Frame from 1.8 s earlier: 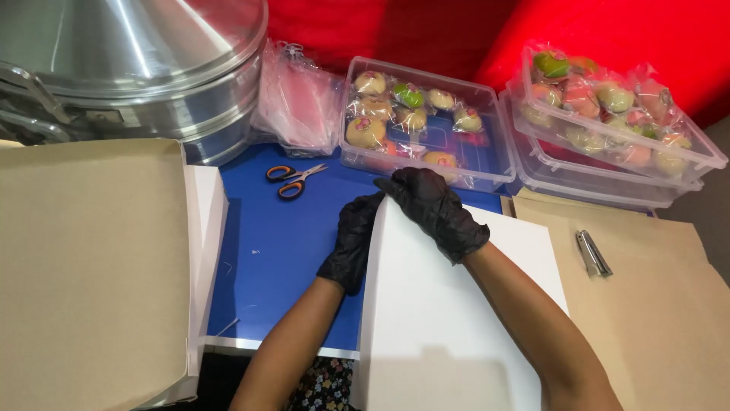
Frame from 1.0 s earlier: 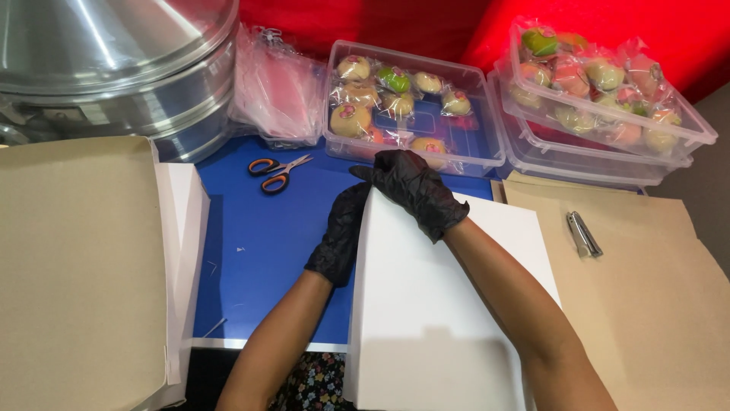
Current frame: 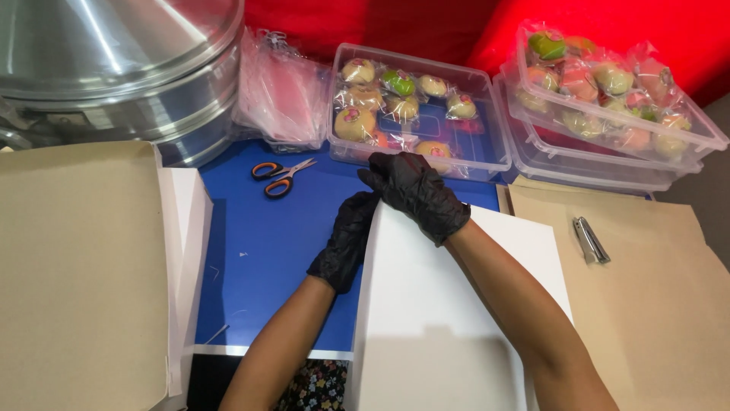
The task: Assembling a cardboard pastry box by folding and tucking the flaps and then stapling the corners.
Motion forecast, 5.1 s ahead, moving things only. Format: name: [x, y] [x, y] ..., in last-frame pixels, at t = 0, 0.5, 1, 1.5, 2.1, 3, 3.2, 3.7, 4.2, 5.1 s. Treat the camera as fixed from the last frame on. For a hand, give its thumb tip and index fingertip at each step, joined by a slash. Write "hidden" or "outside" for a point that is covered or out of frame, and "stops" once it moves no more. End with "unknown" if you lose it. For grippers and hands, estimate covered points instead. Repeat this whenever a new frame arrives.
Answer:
white cardboard box lid: [454, 308] [456, 313] [464, 304] [457, 293] [458, 302] [460, 312] [459, 309] [461, 315] [467, 320] [412, 243]
left hand: [385, 194]/[380, 192] [407, 201]/[392, 189] [397, 189]/[384, 181] [393, 185]/[381, 176] [391, 187]/[384, 187] [370, 187]/[389, 175] [365, 194]/[371, 174] [372, 199]/[378, 189] [407, 214]/[387, 185] [332, 166]/[318, 140]
right hand: [361, 177]/[376, 176] [385, 167]/[391, 126] [534, 224]/[538, 222] [530, 209]/[536, 206] [372, 184]/[377, 182] [366, 197]/[368, 189] [371, 182]/[379, 174] [367, 173]/[383, 164] [481, 191]/[488, 160] [522, 202]/[503, 182]

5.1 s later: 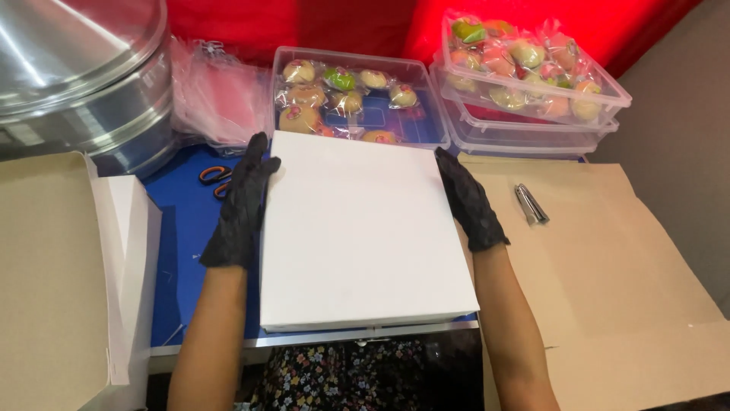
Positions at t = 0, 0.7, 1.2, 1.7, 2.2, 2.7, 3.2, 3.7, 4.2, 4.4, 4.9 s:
white cardboard box lid: [364, 224] [372, 177] [372, 210] [375, 217] [378, 216] [379, 213] [391, 204] stops
cardboard box base with pastries: [371, 322] [371, 322] [371, 322] [371, 322] [371, 322] [376, 328] [391, 303] [395, 298] [395, 299] [392, 299] [391, 294]
left hand: [277, 160]/[263, 138] [289, 145]/[280, 128] [293, 163]/[277, 144] [299, 174]/[281, 155] [269, 295]/[281, 244] [307, 303]/[275, 255] [326, 273]/[297, 231] [312, 288]/[296, 284] [303, 298]/[296, 284] [301, 302]/[292, 293] [446, 328]/[452, 281]
right hand: [457, 172]/[439, 157] [447, 138]/[426, 139] [442, 171]/[444, 142] [446, 182]/[437, 153] [392, 308]/[389, 245] [328, 312]/[300, 280] [321, 287]/[297, 262] [318, 290]/[297, 264] [311, 282]/[295, 262] [315, 285]/[299, 268] [446, 306]/[459, 289]

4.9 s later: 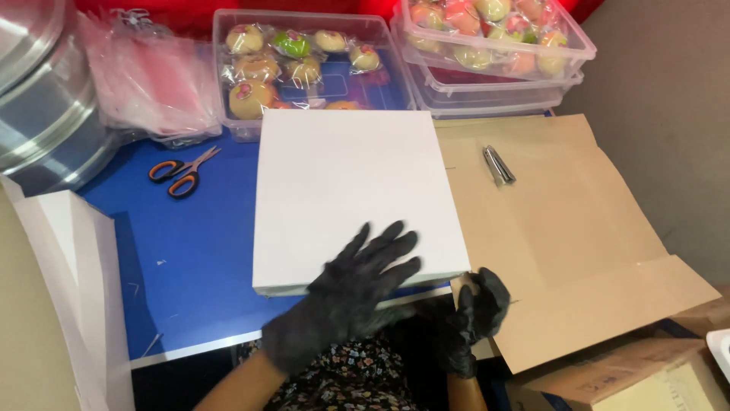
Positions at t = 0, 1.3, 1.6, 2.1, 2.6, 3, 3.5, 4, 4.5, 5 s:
white cardboard box lid: [355, 193] [322, 193] [309, 184] [305, 186] [311, 205] [330, 236] [361, 244] [359, 245] [364, 248] [366, 247]
cardboard box base with pastries: [359, 292] hidden [364, 270] [328, 283] [345, 292] hidden hidden hidden hidden hidden
left hand: [417, 312]/[421, 266] [454, 262]/[441, 239] [448, 219]/[435, 209] [215, 147]/[185, 118] [201, 163]/[200, 150] [226, 270]/[202, 267] [243, 164]/[249, 143] [268, 143]/[273, 134] [279, 157]/[279, 154] [274, 159]/[276, 134]
right hand: [419, 283]/[430, 266] [433, 206]/[432, 209] [434, 235]/[432, 247] [421, 240]/[436, 204] [438, 237]/[434, 207] [449, 168]/[430, 157] [425, 129]/[410, 130] [305, 140]/[319, 153] [251, 145]/[287, 150] [270, 148]/[294, 152]

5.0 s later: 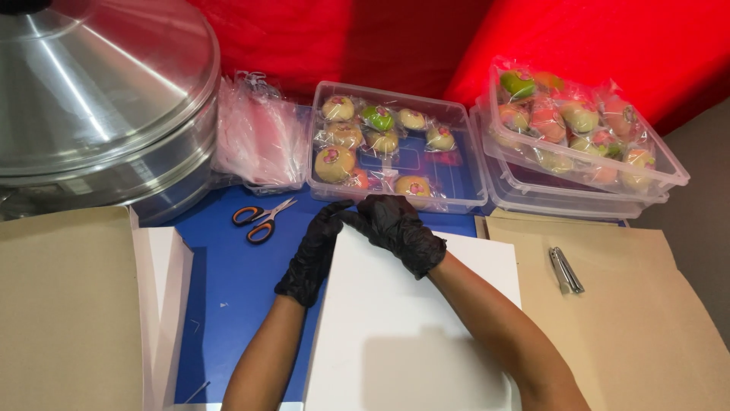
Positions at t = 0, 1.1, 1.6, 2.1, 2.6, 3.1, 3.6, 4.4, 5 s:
white cardboard box lid: [420, 333] [407, 336] [397, 329] [396, 329] [388, 330] [389, 330] [393, 331] [382, 328] [386, 330]
left hand: [345, 225]/[351, 201] [413, 237]/[420, 224] [469, 263]/[468, 240] [480, 249]/[470, 232] [461, 227]/[453, 223] [467, 237]/[457, 230] [472, 241]/[466, 227] [479, 243]/[461, 229] [487, 252]/[472, 237]
right hand: [348, 218]/[367, 224] [480, 235]/[494, 248] [469, 245]/[481, 223] [467, 241]/[478, 226] [464, 245]/[472, 228] [470, 247]/[473, 232] [471, 239]/[471, 232] [485, 250]/[467, 234] [474, 273]/[464, 258]

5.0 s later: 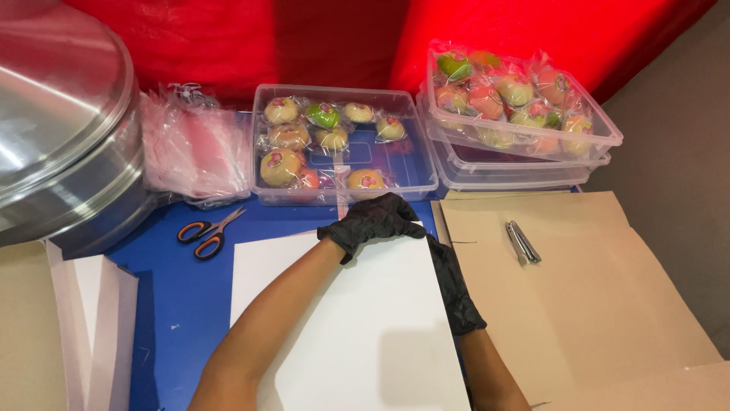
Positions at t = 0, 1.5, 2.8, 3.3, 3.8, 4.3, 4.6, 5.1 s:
white cardboard box lid: [340, 328] [331, 342] [324, 351] [326, 305] [316, 291] [321, 289] [324, 292] [321, 308]
left hand: [426, 237]/[416, 223] [383, 246]/[387, 239] [455, 398]/[445, 304] [436, 377]/[445, 379] [426, 367]/[445, 364] [442, 352]/[456, 337] [440, 359]/[451, 349] outside
right hand: [424, 259]/[416, 245] [417, 244]/[417, 235] [400, 235]/[402, 238] [403, 207]/[405, 222] [395, 208]/[398, 199] [390, 193]/[397, 217] [391, 199]/[393, 213] [488, 312]/[455, 278]

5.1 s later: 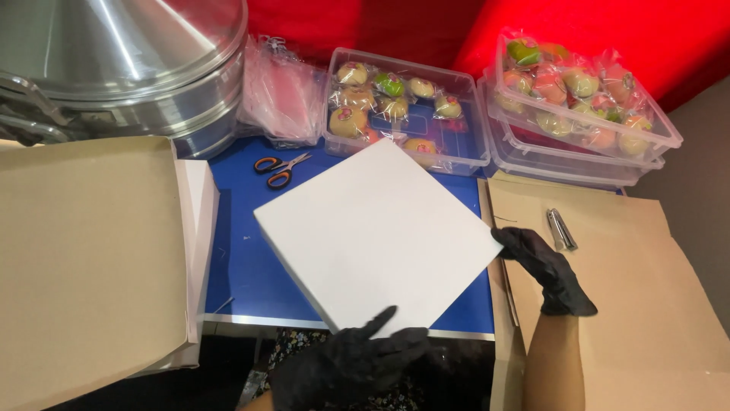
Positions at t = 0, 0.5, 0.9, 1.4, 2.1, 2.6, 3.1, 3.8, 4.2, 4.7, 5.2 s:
white cardboard box lid: [379, 234] [378, 200] [374, 202] [369, 195] [376, 199] [374, 197] [374, 199] [364, 208] [356, 228] [354, 231] [360, 225]
cardboard box base with pastries: hidden [375, 290] [371, 292] [346, 278] [351, 282] [350, 281] [350, 284] [332, 288] [284, 274] [278, 281] [282, 273]
left hand: [396, 369]/[406, 366] [294, 264]/[302, 264] [334, 277]/[338, 270] [448, 265]/[455, 248] [424, 255]/[467, 260] [471, 277]/[479, 258] [440, 289]/[473, 281] [447, 327]/[449, 300] [390, 353]/[390, 337] [373, 356]/[366, 321] [385, 340]/[359, 303]
right hand: [532, 257]/[502, 231] [452, 238]/[460, 195] [448, 303]/[440, 254] [437, 293]/[455, 290] [431, 284]/[445, 275] [442, 293]/[451, 281] [467, 291]/[474, 275] [408, 183]/[413, 154] [428, 225]/[432, 194] [391, 372]/[367, 342] [396, 371]/[372, 328]

